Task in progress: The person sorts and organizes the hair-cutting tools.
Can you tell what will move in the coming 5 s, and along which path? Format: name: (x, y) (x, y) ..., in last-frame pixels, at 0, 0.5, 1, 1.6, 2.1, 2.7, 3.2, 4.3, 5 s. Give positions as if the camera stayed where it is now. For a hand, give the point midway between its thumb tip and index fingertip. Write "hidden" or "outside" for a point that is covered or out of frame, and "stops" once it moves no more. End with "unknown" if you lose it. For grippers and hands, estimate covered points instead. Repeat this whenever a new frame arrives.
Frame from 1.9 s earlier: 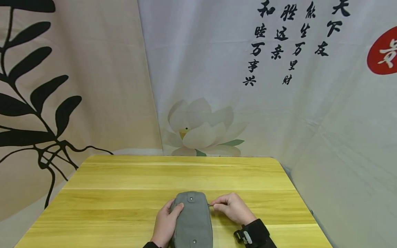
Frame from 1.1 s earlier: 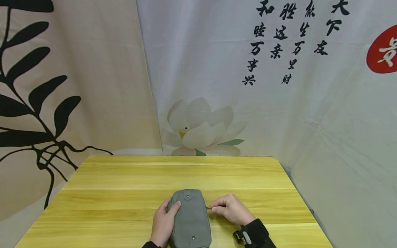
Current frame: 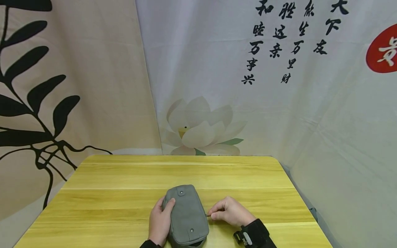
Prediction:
gray zippered pouch: (187, 216) (187, 216) (187, 215) (186, 213) (186, 210) (191, 208) stops
left hand: (168, 194) (168, 194) (167, 194) (165, 193) (165, 193) (179, 201) (195, 219) (195, 220) unknown
right hand: (207, 216) (208, 219) (209, 224) (207, 231) (208, 221) (214, 210) (212, 212) (213, 217) (214, 222)

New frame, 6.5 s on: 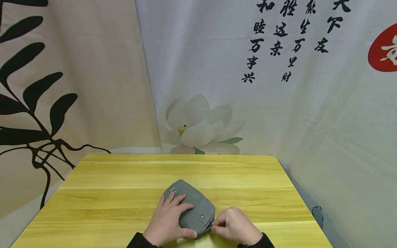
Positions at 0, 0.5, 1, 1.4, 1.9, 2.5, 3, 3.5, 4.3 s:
left hand: (194, 220) (193, 219) (194, 219) (193, 219) (187, 212) (187, 214) (187, 214) (186, 216) (184, 216)
right hand: (209, 230) (200, 242) (199, 240) (199, 237) (215, 218) (215, 221) (209, 226) (206, 225) (209, 211)

